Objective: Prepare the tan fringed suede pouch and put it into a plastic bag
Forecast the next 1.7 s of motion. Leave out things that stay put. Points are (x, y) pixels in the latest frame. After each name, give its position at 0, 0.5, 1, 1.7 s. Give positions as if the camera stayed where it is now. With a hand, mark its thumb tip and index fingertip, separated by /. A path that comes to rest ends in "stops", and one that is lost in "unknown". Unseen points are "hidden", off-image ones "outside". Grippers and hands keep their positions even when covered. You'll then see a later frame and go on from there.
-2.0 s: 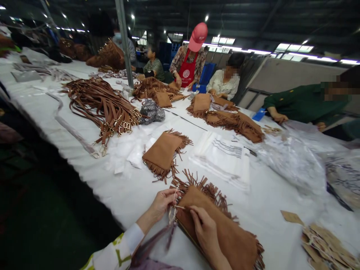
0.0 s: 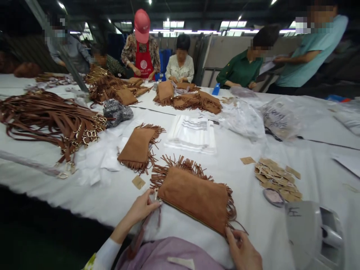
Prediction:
brown paper hang tag with string: (138, 182) (145, 188) (143, 197) (138, 185)
left hand: (160, 203)/(156, 195) (146, 188)/(148, 191) (143, 191)/(146, 190) (166, 195)/(162, 200)

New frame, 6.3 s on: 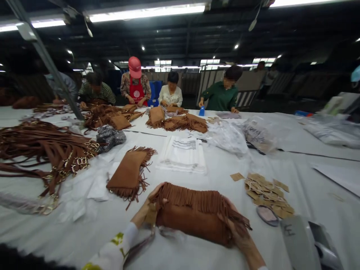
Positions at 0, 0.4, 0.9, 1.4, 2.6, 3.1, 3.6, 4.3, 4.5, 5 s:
tan fringed suede pouch: (192, 214) (191, 209) (190, 211) (188, 211) (189, 210) (190, 205) (190, 198) (191, 189) (191, 187) (187, 206)
brown paper hang tag with string: (151, 216) (178, 194) (179, 195) hidden hidden (189, 207) hidden hidden hidden (171, 197)
small translucent plastic sleeve: hidden hidden hidden hidden hidden hidden hidden hidden (214, 152) (196, 191)
left hand: (166, 199)/(165, 185) (175, 202)/(175, 191) (181, 213)/(186, 201) (132, 242)/(150, 228) (178, 236)/(178, 203) unknown
right hand: (221, 210)/(220, 197) (210, 205)/(208, 199) (190, 217)/(181, 207) (175, 209)/(172, 200) (176, 214)/(176, 204) (189, 208)/(186, 201) (216, 155)/(213, 157) unknown

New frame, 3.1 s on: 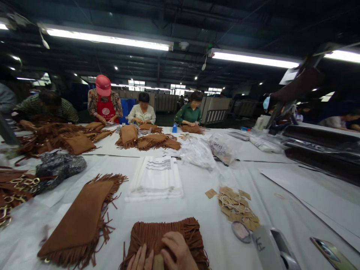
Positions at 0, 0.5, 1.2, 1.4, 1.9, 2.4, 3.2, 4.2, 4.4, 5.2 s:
tan fringed suede pouch: (164, 246) (164, 229) (164, 209) (164, 205) (157, 248) (153, 269) (164, 257) (166, 261) (168, 261) (163, 268)
brown paper hang tag with string: (159, 262) hidden hidden hidden (134, 254) outside outside outside outside outside
small translucent plastic sleeve: hidden hidden hidden (188, 172) (173, 227) (141, 248) (140, 250) (141, 245) (143, 259) outside
right hand: (164, 249)/(161, 240) (188, 173)/(186, 174) unknown

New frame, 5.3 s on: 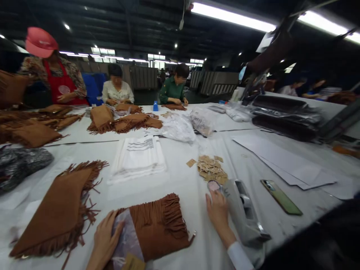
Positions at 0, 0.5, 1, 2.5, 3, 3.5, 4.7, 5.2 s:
tan fringed suede pouch: (149, 231) (150, 223) stops
small translucent plastic sleeve: (127, 238) (120, 222) stops
large clear printed plastic bag: (138, 158) (138, 158) (141, 155) (145, 162) (143, 164) (140, 158) (142, 182) (145, 189)
left hand: (121, 221)/(118, 208) (122, 191)/(121, 182) (138, 159)/(137, 153) (122, 154)/(126, 155) unknown
right hand: (206, 194)/(207, 190) (205, 182)/(205, 181) (148, 157)/(149, 159) (164, 144)/(164, 144) (162, 142)/(165, 140) (159, 152)/(163, 156) (172, 190)/(173, 195) (173, 198)/(178, 201)

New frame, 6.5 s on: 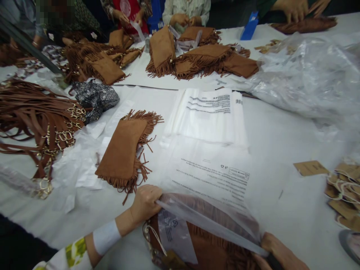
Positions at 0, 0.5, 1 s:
tan fringed suede pouch: (205, 238) (203, 234) (196, 242)
brown paper hang tag with string: (173, 261) (172, 260) (171, 269)
small translucent plastic sleeve: (175, 235) (174, 237) (171, 243)
large clear printed plastic bag: (208, 191) (205, 195) (198, 204)
left hand: (162, 195)/(154, 203) (150, 203)/(150, 212) (143, 236)/(147, 227)

